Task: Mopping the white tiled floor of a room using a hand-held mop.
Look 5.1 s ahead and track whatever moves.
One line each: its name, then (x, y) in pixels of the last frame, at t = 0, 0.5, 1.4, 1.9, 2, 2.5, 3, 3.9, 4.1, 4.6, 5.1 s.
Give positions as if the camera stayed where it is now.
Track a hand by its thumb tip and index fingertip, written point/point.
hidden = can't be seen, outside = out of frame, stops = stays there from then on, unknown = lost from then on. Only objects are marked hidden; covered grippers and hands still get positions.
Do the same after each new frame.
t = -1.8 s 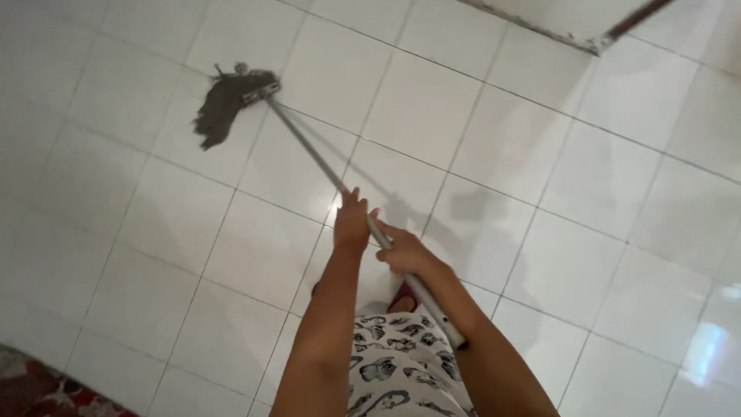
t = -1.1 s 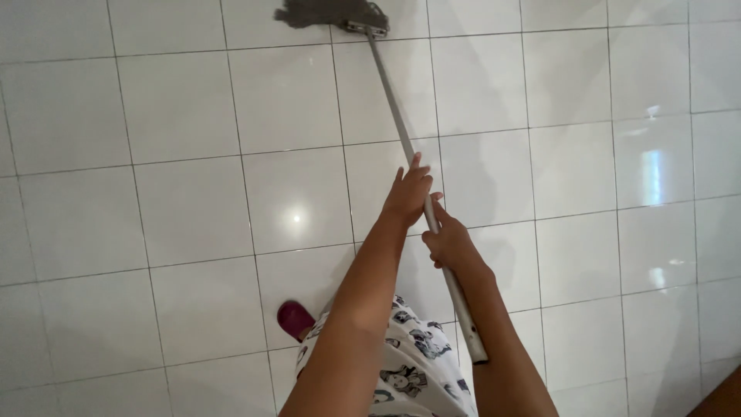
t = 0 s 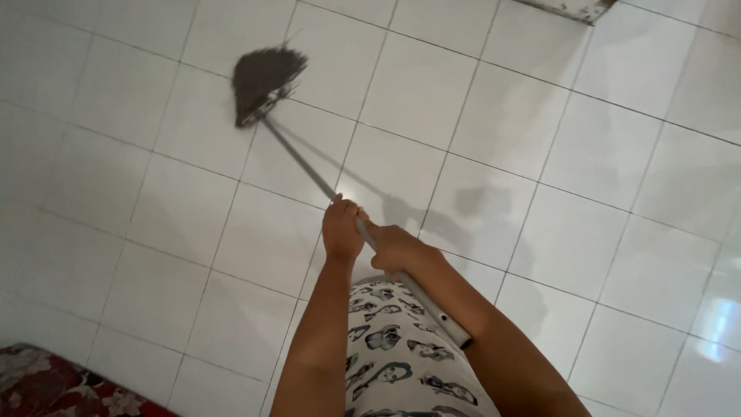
grey string mop with metal handle: (315, 177) (307, 187) (433, 169) (413, 188) (422, 196) (487, 167) (456, 200) (449, 214) (435, 178) (447, 167) (368, 202)
left hand: (359, 210)/(358, 213) (364, 230)/(359, 222) (459, 218)/(460, 193) (393, 235)/(372, 199) (389, 242)/(369, 208) (411, 237)/(394, 202) (399, 245)/(380, 211) (406, 253)/(390, 215) (404, 252)/(387, 216) (400, 262)/(380, 228) (419, 260)/(407, 221)
right hand: (384, 262)/(368, 219) (382, 267)/(368, 225) (471, 266)/(472, 226) (427, 260)/(438, 220) (441, 292)/(452, 248) (489, 252)/(505, 213) (464, 304)/(478, 257) (473, 336)/(481, 282) (453, 273)/(462, 228) (472, 236)/(478, 212) (434, 293)/(427, 255)

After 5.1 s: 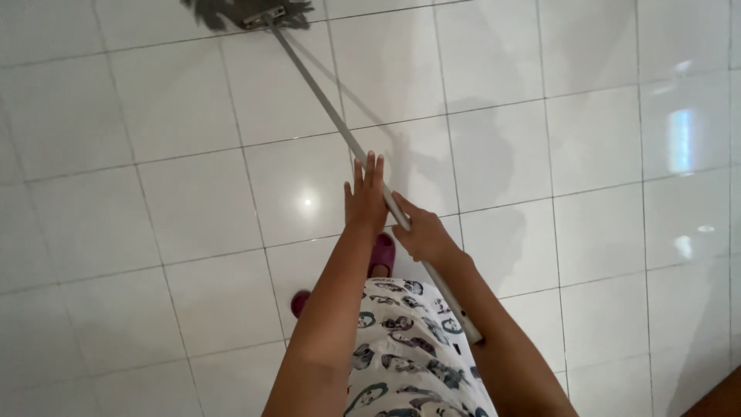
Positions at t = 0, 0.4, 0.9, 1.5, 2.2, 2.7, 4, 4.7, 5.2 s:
grey string mop with metal handle: (340, 125) (416, 92) (388, 85) (313, 44) (154, 23) (159, 42) outside (148, 31) outside
left hand: (386, 199)/(379, 156) (427, 162)/(437, 133) (428, 153)/(418, 142) (370, 133)/(353, 123) (245, 94)/(243, 87) (274, 93)/(258, 92) (102, 113)/(89, 122) (254, 69)/(251, 79) (371, 49)/(360, 46)
right hand: (396, 227)/(395, 190) (429, 194)/(442, 160) (420, 189)/(425, 149) (358, 172)/(367, 120) (248, 119)/(236, 73) (245, 125)/(239, 71) (68, 131)/(72, 110) (243, 103)/(236, 73) (340, 83)/(357, 35)

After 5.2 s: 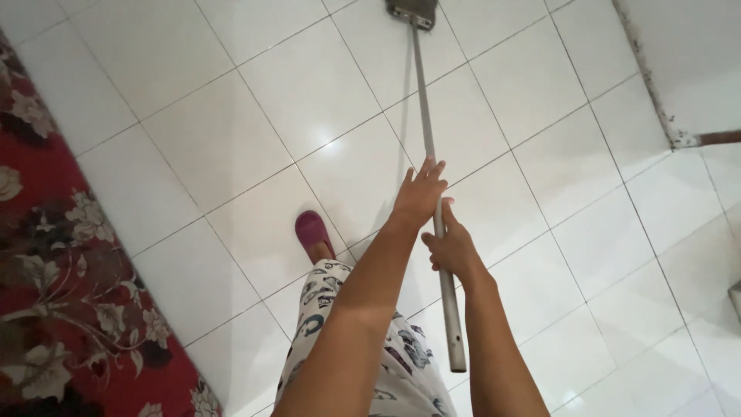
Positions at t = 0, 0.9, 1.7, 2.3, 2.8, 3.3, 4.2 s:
grey string mop with metal handle: (426, 125) (168, 219) (264, 172) (419, 147) (305, 175) (186, 257) (406, 183)
left hand: (450, 202)/(439, 192) (247, 252)/(254, 259) (333, 215)/(329, 221) (440, 211)/(436, 210) (353, 233)/(350, 232) (258, 279)/(252, 279) (427, 261)/(440, 238)
right hand: (425, 236)/(449, 198) (264, 314)/(240, 262) (343, 273)/(333, 227) (419, 257)/(438, 219) (362, 290)/(354, 235) (266, 337)/(260, 285) (428, 271)/(432, 247)

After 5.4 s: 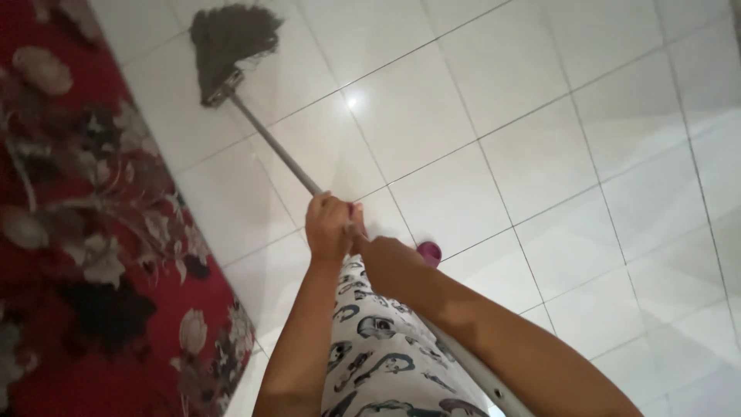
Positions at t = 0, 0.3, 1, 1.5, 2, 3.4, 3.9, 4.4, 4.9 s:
grey string mop with metal handle: (295, 169) (261, 181) (493, 102) (590, 116) (439, 107) (463, 115) (600, 161) (562, 135) (377, 145)
left hand: (357, 204)/(346, 214) (324, 209)/(317, 217) (527, 175)/(511, 171) (594, 191)/(577, 182) (475, 167)/(459, 166) (497, 184)/(483, 176) (578, 230)/(576, 221) (552, 206)/(551, 203) (423, 202)/(415, 203)
right hand: (378, 272)/(353, 222) (346, 263)/(316, 223) (529, 222)/(530, 175) (585, 226)/(599, 184) (470, 220)/(473, 163) (497, 238)/(498, 183) (580, 275)/(603, 236) (556, 263)/(580, 211) (434, 269)/(423, 208)

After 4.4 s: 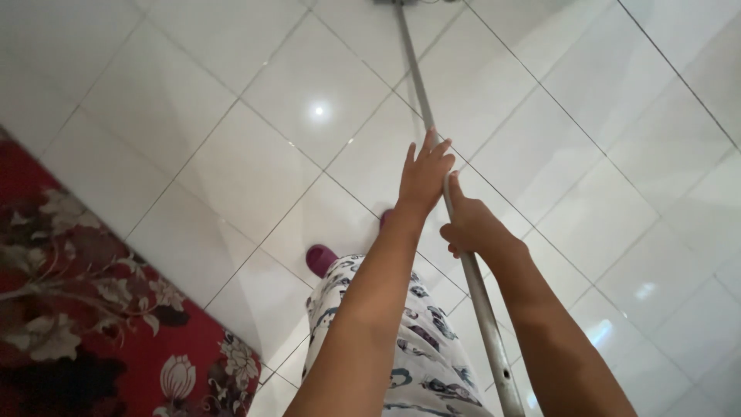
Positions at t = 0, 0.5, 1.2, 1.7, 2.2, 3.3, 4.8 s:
grey string mop with metal handle: (423, 102) (250, 175) (177, 269) (239, 215) (384, 108) (423, 112) (208, 272)
left hand: (448, 171)/(447, 168) (326, 210)/(320, 214) (249, 278)/(250, 280) (310, 239)/(313, 243) (433, 160)/(430, 166) (471, 167)/(452, 169) (283, 272)/(284, 279)
right hand: (452, 230)/(461, 170) (337, 278)/(313, 221) (268, 310)/(249, 273) (329, 273)/(310, 237) (434, 199)/(431, 161) (458, 204)/(458, 172) (294, 312)/(266, 288)

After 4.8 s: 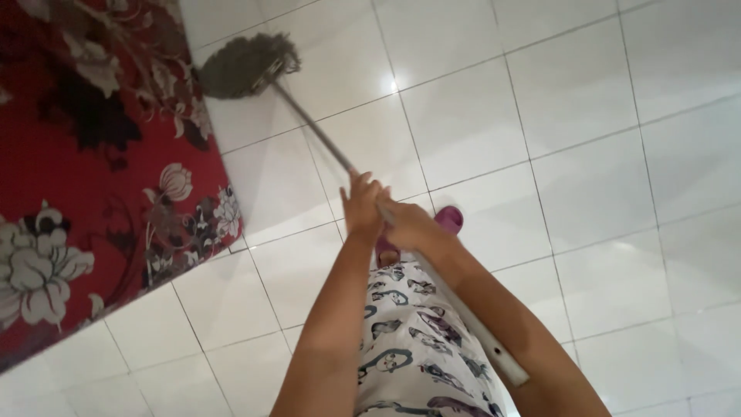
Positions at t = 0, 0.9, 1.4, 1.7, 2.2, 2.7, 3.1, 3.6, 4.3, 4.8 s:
grey string mop with metal handle: (331, 147) (663, 200) (621, 169) (521, 150) (356, 162) (351, 158) (524, 131) (621, 154) (599, 146) (646, 175)
left hand: (387, 189)/(381, 196) (618, 258)/(622, 256) (600, 236)/(602, 233) (523, 213)/(521, 210) (395, 199)/(392, 202) (396, 195)/(396, 197) (535, 193)/(534, 193) (604, 224)/(605, 220) (549, 164)/(556, 121) (541, 162)/(543, 121)
right hand: (392, 228)/(378, 192) (623, 293)/(643, 266) (605, 280)/(622, 239) (539, 262)/(551, 212) (417, 253)/(404, 201) (415, 240)/(399, 195) (542, 244)/(546, 197) (615, 269)/(628, 228) (587, 225)/(597, 212) (647, 266)/(649, 245)

